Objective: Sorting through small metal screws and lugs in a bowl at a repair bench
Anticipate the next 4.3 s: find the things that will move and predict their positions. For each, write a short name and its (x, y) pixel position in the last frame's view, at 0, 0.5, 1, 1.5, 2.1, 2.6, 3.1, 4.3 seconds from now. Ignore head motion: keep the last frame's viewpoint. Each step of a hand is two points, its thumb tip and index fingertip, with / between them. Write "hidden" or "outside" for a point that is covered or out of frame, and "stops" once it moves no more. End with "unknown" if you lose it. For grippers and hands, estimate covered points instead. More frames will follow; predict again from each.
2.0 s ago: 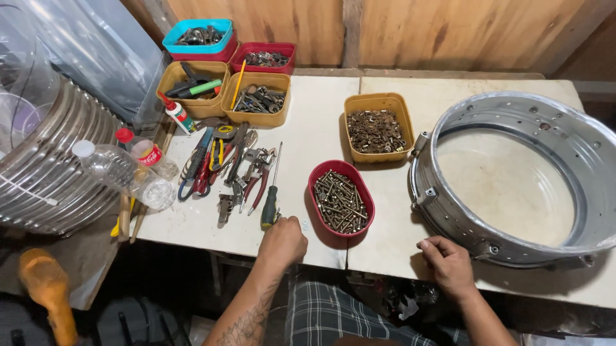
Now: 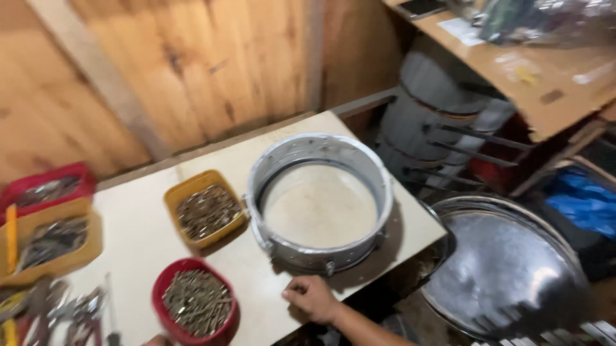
red oval bowl of long screws: (195, 302) (195, 302) (195, 302) (195, 302) (195, 302) (195, 302) (195, 302) (296, 218)
left hand: (187, 345)/(183, 332) (255, 255)/(266, 252) (280, 243)/(284, 235) (280, 243)/(281, 239) (284, 223)/(284, 216) (264, 247)/(271, 247) (274, 231)/(270, 236) (320, 241)/(315, 216)
right hand: (284, 292)/(289, 295) (374, 255)/(374, 261) (388, 251)/(387, 259) stops

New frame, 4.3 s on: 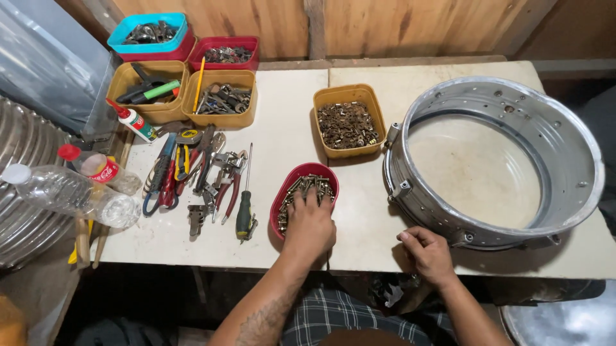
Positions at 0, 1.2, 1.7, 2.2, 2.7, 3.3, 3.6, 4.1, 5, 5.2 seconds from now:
left hand: (332, 224)/(326, 198) (319, 239)/(329, 219) (321, 248)/(304, 221) (307, 247)/(317, 215) (316, 245)/(310, 211) (319, 240)/(312, 218) (314, 240)/(316, 210) (316, 235)/(320, 209) (319, 235)/(317, 211) (334, 240)/(320, 211)

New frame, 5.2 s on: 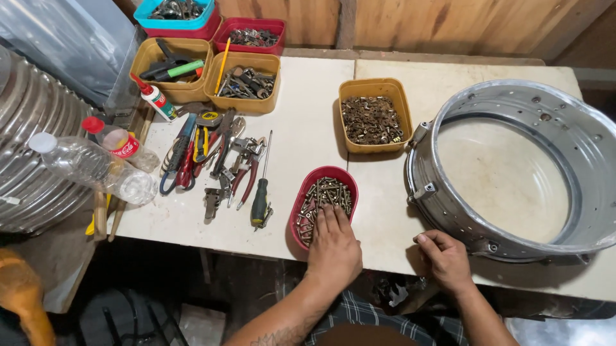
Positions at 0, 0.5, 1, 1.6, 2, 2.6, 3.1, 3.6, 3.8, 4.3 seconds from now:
left hand: (348, 237)/(337, 207) (360, 243)/(342, 206) (364, 247)/(364, 211) (378, 221)/(334, 182) (368, 238)/(335, 198) (352, 228)/(332, 187) (353, 243)/(321, 206) (346, 263)/(318, 221) (353, 258)/(327, 211) (356, 234)/(328, 205)

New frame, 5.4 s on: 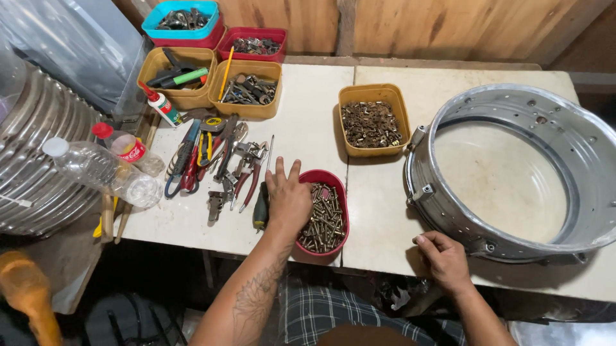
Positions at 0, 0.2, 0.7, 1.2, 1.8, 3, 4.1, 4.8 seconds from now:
left hand: (304, 198)/(311, 199) (312, 193)/(309, 198) (309, 184)/(307, 183) (312, 185)/(307, 167) (315, 186)/(311, 178) (317, 188)/(309, 184) (321, 202)/(318, 199) (327, 208)/(335, 192)

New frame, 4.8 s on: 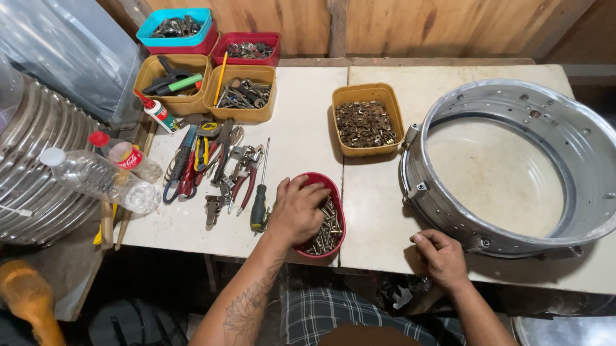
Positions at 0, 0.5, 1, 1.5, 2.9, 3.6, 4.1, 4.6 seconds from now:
left hand: (321, 209)/(329, 193) (328, 209)/(327, 188) (325, 210)/(318, 196) (326, 210)/(322, 197) (328, 210)/(323, 191) (322, 208)/(321, 197) stops

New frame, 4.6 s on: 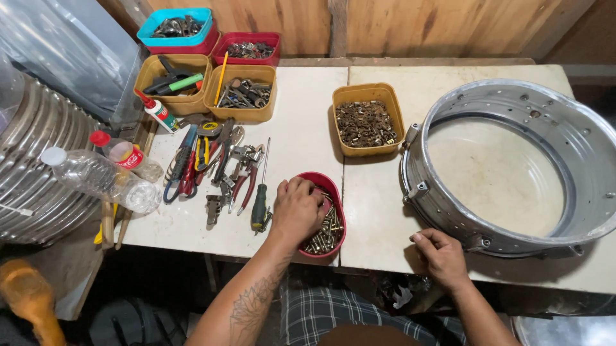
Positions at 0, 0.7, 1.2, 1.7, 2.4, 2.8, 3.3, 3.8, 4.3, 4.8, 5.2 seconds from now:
red oval bowl of long screws: (316, 214) (316, 214) (316, 214) (324, 225) (338, 229) (332, 230) (337, 228) stops
left hand: (329, 205)/(321, 200) (331, 205)/(324, 197) (325, 207)/(314, 204) (322, 214)/(317, 213) (328, 217)/(326, 216) (338, 217)/(337, 207) (344, 221)/(343, 212) stops
right hand: (416, 237)/(413, 243) (407, 236)/(406, 240) (336, 211)/(335, 207) (340, 212)/(336, 209) (344, 210)/(338, 207) (345, 215)/(344, 203) (352, 215)/(349, 205) (347, 221)/(347, 213) stops

